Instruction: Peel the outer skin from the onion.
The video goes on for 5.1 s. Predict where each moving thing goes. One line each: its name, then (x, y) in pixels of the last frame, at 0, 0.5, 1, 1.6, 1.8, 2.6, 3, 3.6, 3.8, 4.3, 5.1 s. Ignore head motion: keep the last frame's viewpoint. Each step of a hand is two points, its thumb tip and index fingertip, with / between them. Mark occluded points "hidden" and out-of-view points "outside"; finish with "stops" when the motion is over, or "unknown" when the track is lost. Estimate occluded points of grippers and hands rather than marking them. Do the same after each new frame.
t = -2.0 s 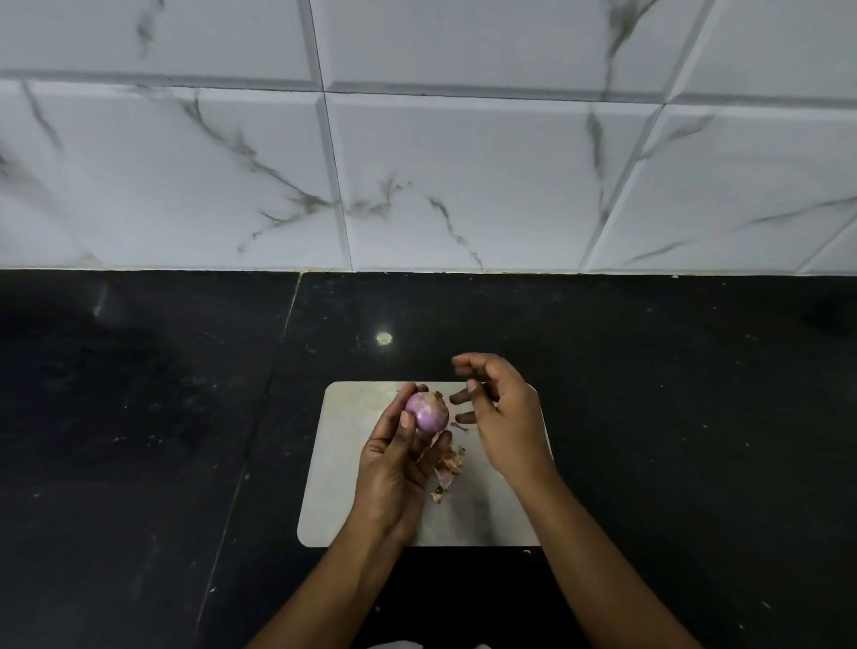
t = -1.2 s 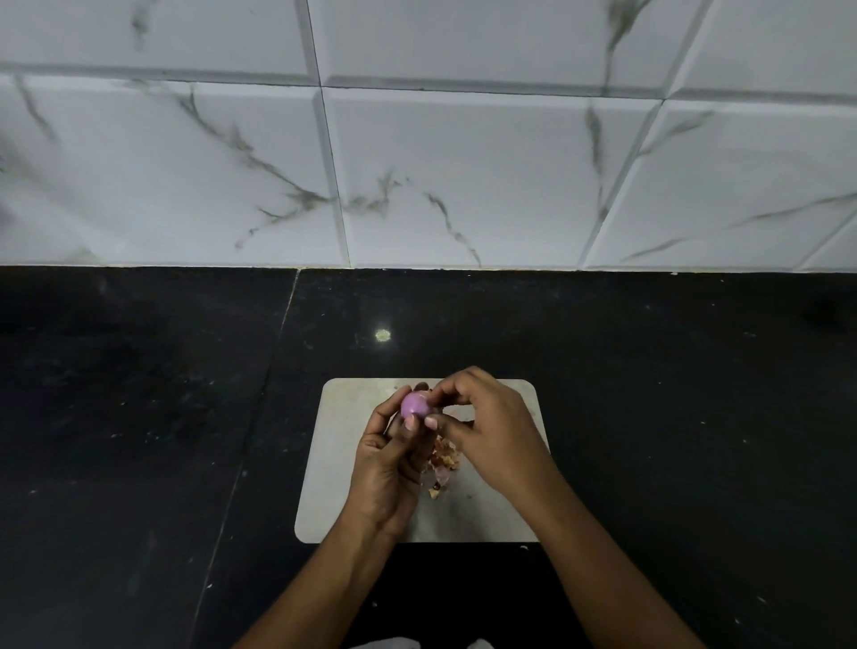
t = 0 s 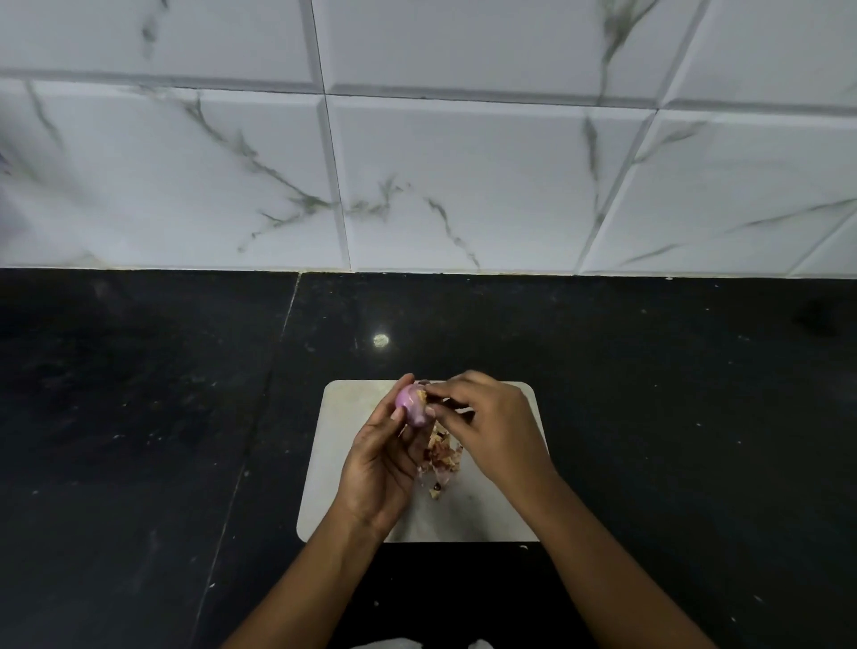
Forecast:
left hand: (404, 411)/(415, 383) (408, 405)/(418, 384) (419, 411)/(422, 378) (395, 399)/(414, 374) (392, 387)/(414, 371) (396, 391)/(408, 380) (385, 395)/(412, 385) (397, 378)/(427, 403) (405, 383)/(431, 408) (402, 387)/(431, 393) (396, 411)/(417, 391)
right hand: (424, 405)/(419, 381) (439, 405)/(427, 386) (434, 387)/(436, 386) (442, 412)/(443, 402) (438, 384)/(428, 371) (414, 396)/(416, 390) (451, 374)/(450, 346) (420, 390)/(418, 385) (425, 411)/(435, 402) (452, 376)/(444, 367) (418, 379)/(414, 384)

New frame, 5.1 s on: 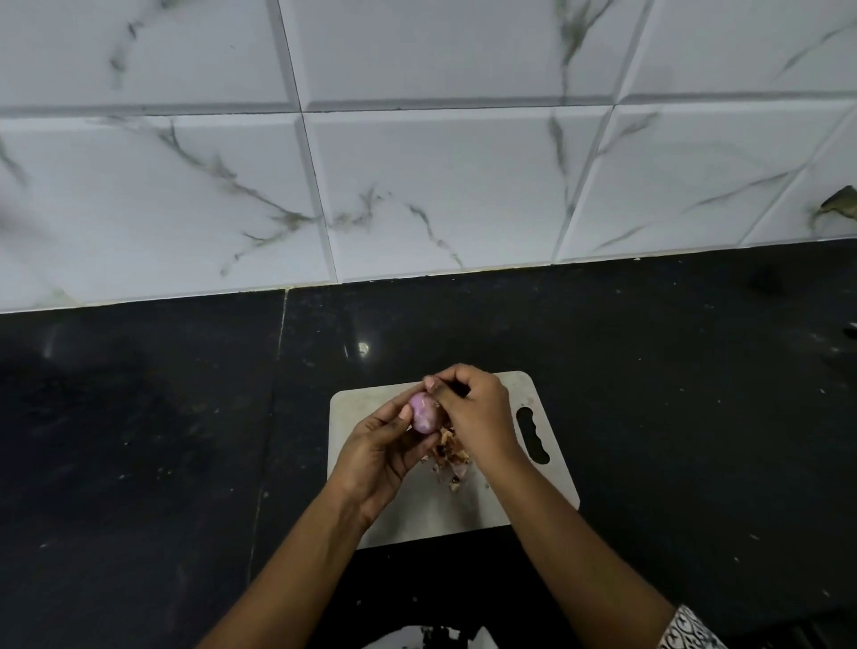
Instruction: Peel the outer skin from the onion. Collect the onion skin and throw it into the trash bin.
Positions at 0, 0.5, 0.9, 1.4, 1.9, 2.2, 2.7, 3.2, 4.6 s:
small red onion: (426, 412) (424, 407) (437, 414) (524, 405) (602, 402) stops
pile of onion skins: (450, 456) (450, 456) (450, 456) (450, 456) (450, 456) (450, 456) (429, 457) (408, 435) (359, 459)
left hand: (413, 411)/(429, 390) (434, 422)/(420, 384) (424, 413)/(427, 393) (401, 433)/(407, 412) (401, 442)/(404, 420) (401, 442)/(404, 422) (381, 441)/(396, 413) (384, 403)/(419, 384) (345, 428)/(353, 437)
right hand: (429, 378)/(426, 384) (436, 399)/(425, 397) (449, 406)/(426, 402) (516, 418)/(526, 378) (595, 410)/(622, 372) (497, 445)/(488, 397) (432, 452)/(417, 443) (401, 424)/(391, 415) (475, 465)/(465, 469)

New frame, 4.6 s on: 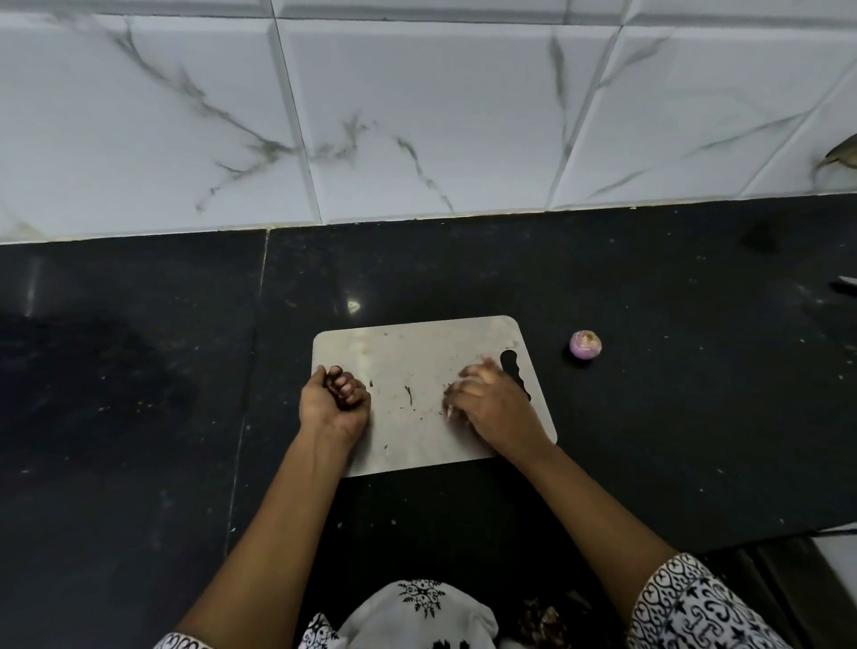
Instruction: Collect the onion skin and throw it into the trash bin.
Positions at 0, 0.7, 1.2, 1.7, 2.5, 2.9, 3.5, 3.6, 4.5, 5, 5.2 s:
pile of onion skins: (340, 393) (328, 401) (369, 390) (370, 407) (317, 398) (314, 400) (418, 369) (453, 363) outside outside outside
left hand: (327, 366)/(334, 373) (315, 373)/(323, 380) (352, 366)/(364, 367) (358, 372)/(386, 365) (298, 360)/(304, 379) (295, 365)/(303, 382) (400, 341)/(410, 344) (429, 332)/(445, 330) (605, 636)/outside (559, 614)/(584, 646) (554, 609)/(575, 634)
right hand: (457, 402)/(447, 406) (407, 403)/(398, 392) (403, 371)/(395, 361) (371, 397)/(356, 382) (365, 405)/(357, 370) (415, 401)/(402, 397) (440, 356)/(443, 336) (478, 351)/(471, 333) outside (570, 648)/(574, 631) (593, 645)/(605, 643)

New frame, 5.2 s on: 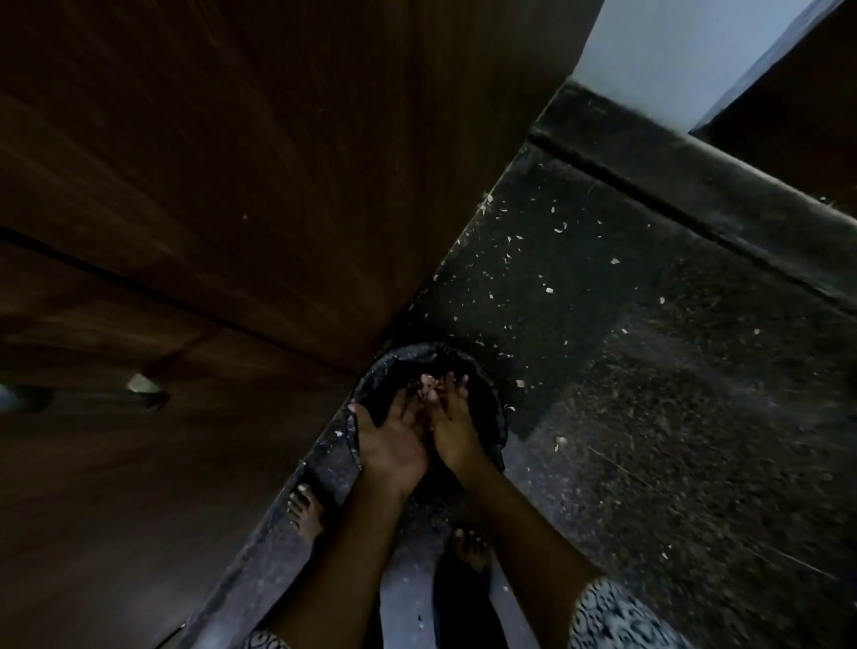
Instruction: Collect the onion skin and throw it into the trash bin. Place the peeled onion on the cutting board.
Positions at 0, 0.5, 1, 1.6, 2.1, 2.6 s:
left hand: (359, 399)/(414, 393) (415, 420)/(426, 435) (398, 446)/(394, 455) unknown
right hand: (429, 390)/(449, 370) (454, 407)/(453, 413) (456, 429)/(450, 399) unknown

